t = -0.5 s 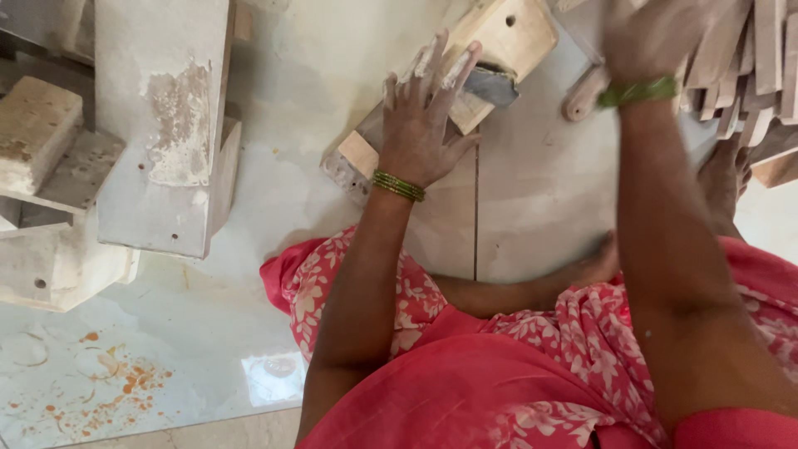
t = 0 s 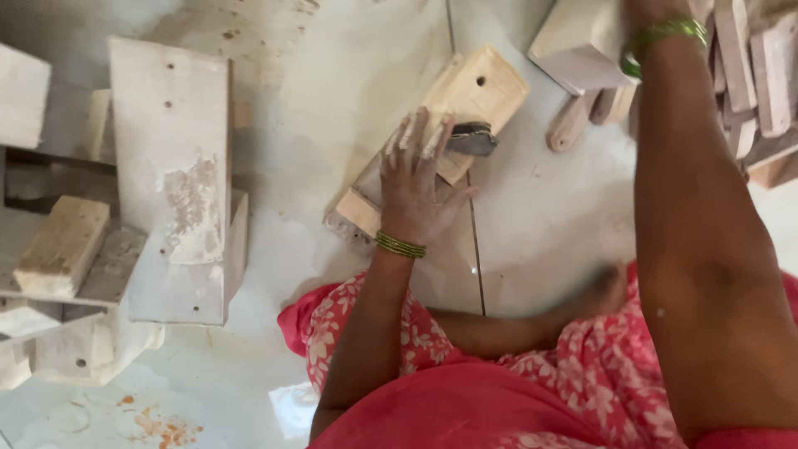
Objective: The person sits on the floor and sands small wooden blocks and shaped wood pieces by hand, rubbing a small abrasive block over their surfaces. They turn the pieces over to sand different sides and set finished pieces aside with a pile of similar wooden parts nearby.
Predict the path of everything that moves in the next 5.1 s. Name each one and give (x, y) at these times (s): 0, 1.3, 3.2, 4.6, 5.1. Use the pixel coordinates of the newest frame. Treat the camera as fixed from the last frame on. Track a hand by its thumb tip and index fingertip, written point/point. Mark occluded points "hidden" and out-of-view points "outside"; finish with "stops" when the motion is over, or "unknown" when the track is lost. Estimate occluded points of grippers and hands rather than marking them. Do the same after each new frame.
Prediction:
wooden plank with large pale block: (586, 44) (742, 294) (733, 230) stops
left hand: (477, 193)/(448, 117) (455, 157)/(381, 106) (460, 166)/(381, 117) (433, 190)/(367, 140) (380, 223)/(293, 187)
right hand: (644, 6)/outside (739, 307)/outside (661, 36)/(683, 30) (544, 212)/(597, 176) unknown

